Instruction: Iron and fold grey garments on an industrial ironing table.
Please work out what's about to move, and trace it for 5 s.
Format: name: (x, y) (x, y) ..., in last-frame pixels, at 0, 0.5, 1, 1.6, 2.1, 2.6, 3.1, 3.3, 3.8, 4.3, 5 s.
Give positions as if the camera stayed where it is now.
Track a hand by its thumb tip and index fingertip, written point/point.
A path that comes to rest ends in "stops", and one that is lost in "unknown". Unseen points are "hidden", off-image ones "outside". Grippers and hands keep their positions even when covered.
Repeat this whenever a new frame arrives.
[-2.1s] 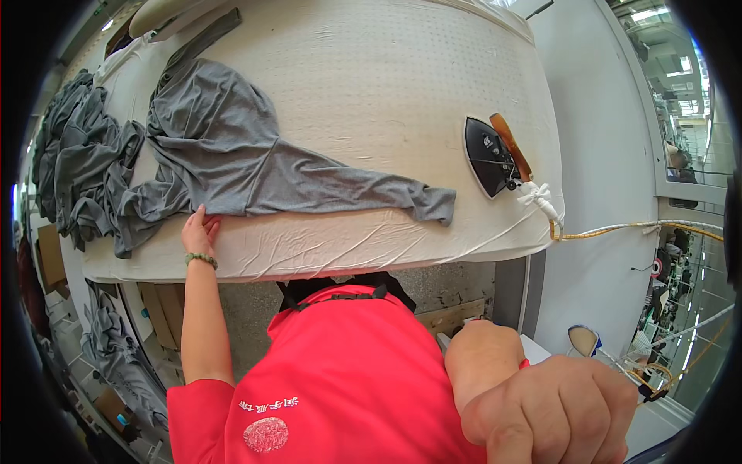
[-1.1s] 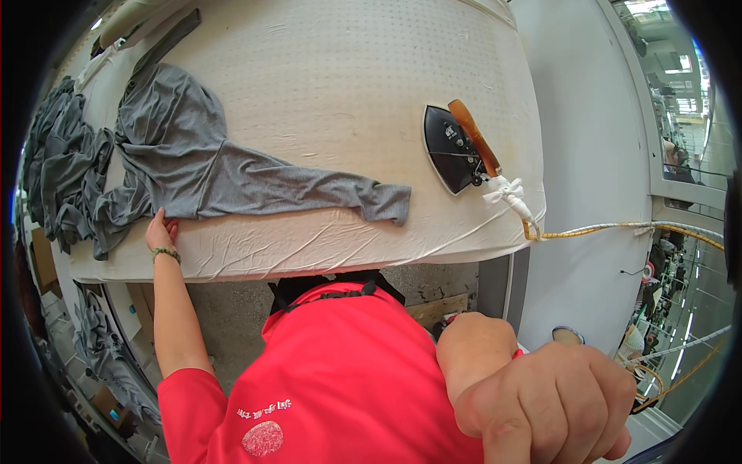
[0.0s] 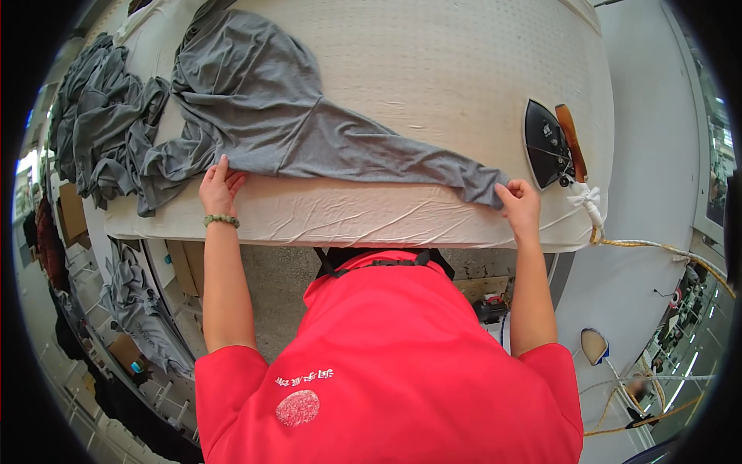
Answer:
grey long-sleeve top with lettering: (264, 104) (226, 108) (244, 113) (248, 120) (239, 99) (243, 117) (248, 118) (249, 114) (256, 112) (251, 115) (256, 127)
black steam iron with wooden handle: (552, 144) (552, 144) (552, 144) (552, 144) (552, 144) (552, 144) (552, 144) (552, 144) (552, 144) (552, 144) (540, 165)
left hand: (223, 157)/(226, 165) (139, 167)/(143, 160) (223, 162)/(226, 169) (260, 182)/(254, 182) (304, 124)/(298, 119) (328, 162)/(333, 136) (356, 164)/(360, 138) (403, 175)/(410, 150) (483, 196)/(495, 175) (488, 196)/(497, 172) (496, 208)/(505, 171)
right hand: (497, 184)/(502, 191) (502, 157)/(500, 138) (475, 173)/(473, 172) (498, 192)/(496, 183) (507, 192)/(528, 173) (342, 179)/(350, 147) (429, 186)/(442, 160) (498, 195)/(511, 177) (496, 198)/(499, 189) (493, 200)/(494, 178) (547, 164)/(551, 156)

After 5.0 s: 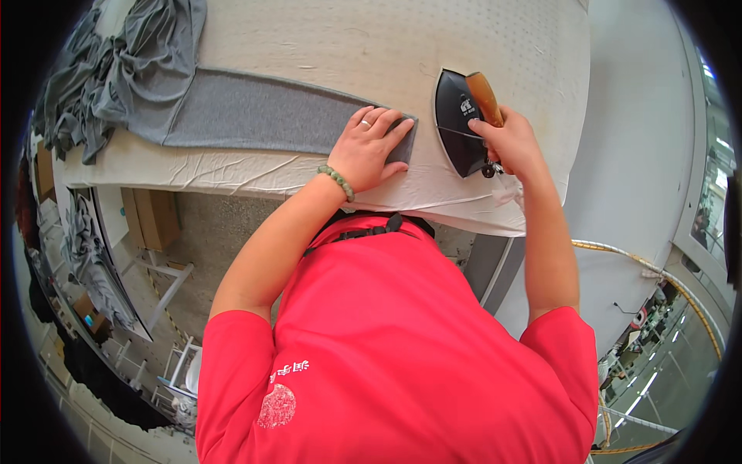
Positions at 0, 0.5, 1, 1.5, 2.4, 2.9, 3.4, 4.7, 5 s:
grey long-sleeve top with lettering: (162, 75) (162, 75) (162, 75) (162, 75) (168, 92) (179, 73) (175, 63) (173, 48) (130, 44)
black steam iron with wooden handle: (466, 121) (452, 158) (434, 134) (291, 90) (180, 113) (391, 107) (489, 93) stops
left hand: (403, 166)/(413, 122) (403, 161)/(415, 121) (366, 133)/(377, 108) (225, 88)/(222, 70) (143, 140)/(148, 138) (122, 121)/(136, 114) (54, 168)/(79, 122) (126, 125)/(135, 118) (77, 102)/(81, 98)
right hand: (476, 120)/(487, 114) (467, 168)/(472, 134) (443, 136)/(455, 120) (301, 86)/(323, 72) (208, 127)/(210, 104) (405, 107)/(427, 98) (485, 31)/(480, 32) (415, 115)/(423, 117) (417, 79)/(422, 82)

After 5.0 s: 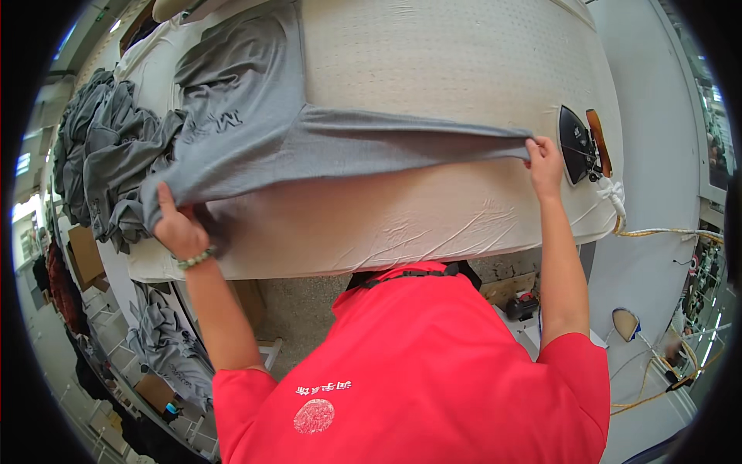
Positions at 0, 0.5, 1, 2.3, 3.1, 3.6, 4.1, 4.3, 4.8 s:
grey long-sleeve top with lettering: (255, 116) (282, 123) (270, 154) (266, 139) (271, 139) (281, 139) (279, 141) (282, 141) (280, 164)
black steam iron with wooden handle: (581, 144) (581, 144) (581, 144) (581, 144) (581, 144) (581, 144) (581, 144) (581, 144) (564, 155)
left hand: (160, 187)/(161, 182) (74, 164)/(84, 147) (288, 221)/(290, 224) (371, 182)/(377, 162) (387, 192)/(392, 166) (470, 197)/(477, 174) (506, 201)/(512, 182) (517, 203)/(521, 180) (521, 212)/(525, 178)
right hand: (526, 140)/(525, 141) (586, 176)/(582, 170) (499, 200)/(505, 200) (432, 219)/(439, 185) (465, 200)/(469, 176) (524, 198)/(526, 190) (518, 206)/(513, 182) (520, 209)/(513, 184) (576, 151)/(583, 136)

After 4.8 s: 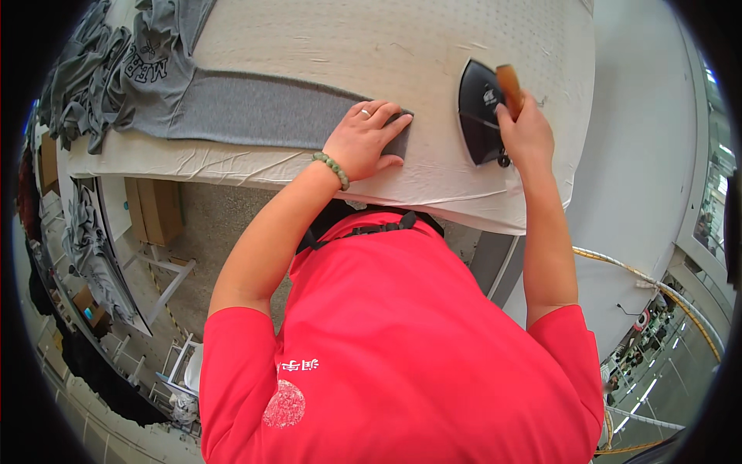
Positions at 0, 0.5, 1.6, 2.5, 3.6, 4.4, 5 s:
grey long-sleeve top with lettering: (162, 64) (162, 64) (162, 64) (172, 72) (139, 103) (253, 83) (246, 76)
black steam iron with wooden handle: (487, 111) (446, 155) (265, 83) (220, 110) (453, 55) stops
left hand: (398, 160)/(410, 117) (396, 157)/(412, 115) (218, 90)/(214, 74) (111, 122)/(114, 116) unknown
right hand: (501, 107)/(520, 95) (458, 162)/(466, 136) (268, 76)/(285, 63) (232, 111)/(241, 91) (478, 243)/(489, 251) outside (357, 73)/(325, 107)

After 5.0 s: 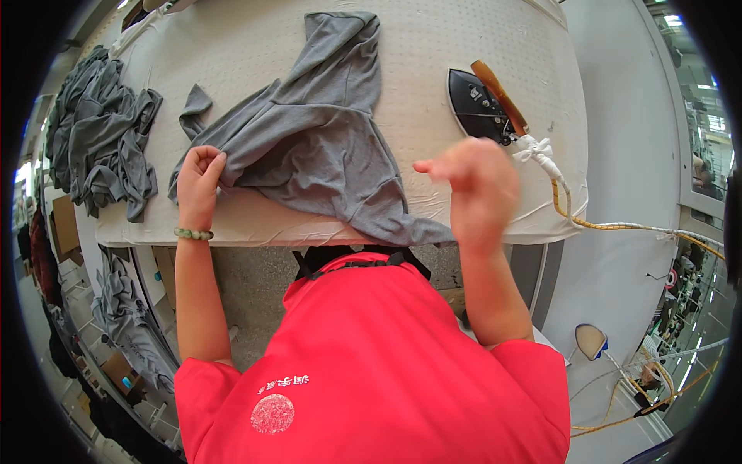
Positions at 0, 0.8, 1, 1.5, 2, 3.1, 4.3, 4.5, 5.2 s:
grey long-sleeve top with lettering: (311, 142) (306, 178) (309, 196) (306, 201) (305, 209) (301, 197) outside hidden (232, 63)
left hand: (221, 155)/(220, 154) (174, 226)/(169, 211) (228, 257)/(223, 261) (238, 295)/(235, 293) (201, 271)/(201, 272) (214, 270)/(211, 268) unknown
right hand: (483, 148)/(457, 171) (476, 149)/(477, 144) (435, 183)/(438, 175) (425, 176)/(429, 184) (419, 254)/(420, 257) (444, 200)/(439, 192) unknown

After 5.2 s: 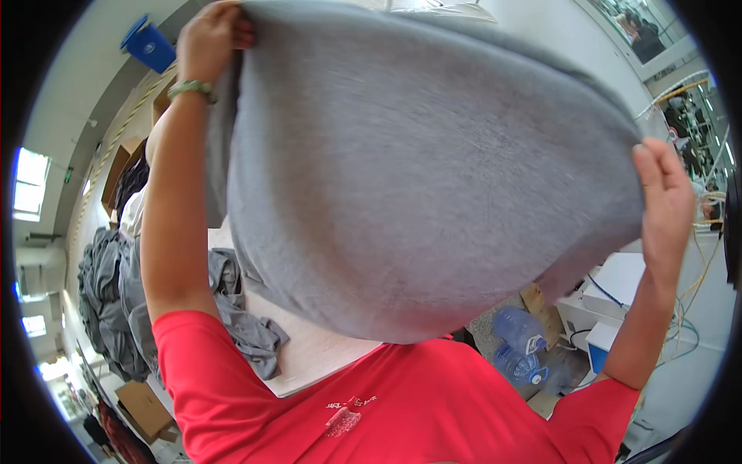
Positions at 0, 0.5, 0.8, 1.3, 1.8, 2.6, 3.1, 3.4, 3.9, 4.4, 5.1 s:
grey long-sleeve top with lettering: (423, 174) (540, 89) (384, 147) (378, 180) (386, 183) (381, 185) (387, 178) (386, 172) (397, 161) (391, 181) (401, 164)
left hand: (229, 11)/(238, 9) outside (249, 64)/(257, 58) (262, 163)/(266, 153) (294, 267)/(294, 256) (384, 316)/(387, 310) (369, 337)/(345, 334) (369, 151)/(355, 138) (365, 75)/(354, 75) (361, 46)/(357, 44) (410, 91)/(406, 89)
right hand: (641, 151)/(637, 151) (698, 158)/(689, 156) (447, 276)/(457, 268) (352, 315)/(355, 312) (371, 329)/(367, 323) (502, 122)/(503, 95) (471, 194)/(468, 188) (481, 200)/(478, 196) (490, 211)/(489, 212) (492, 205)/(493, 202) (419, 93)/(427, 100)

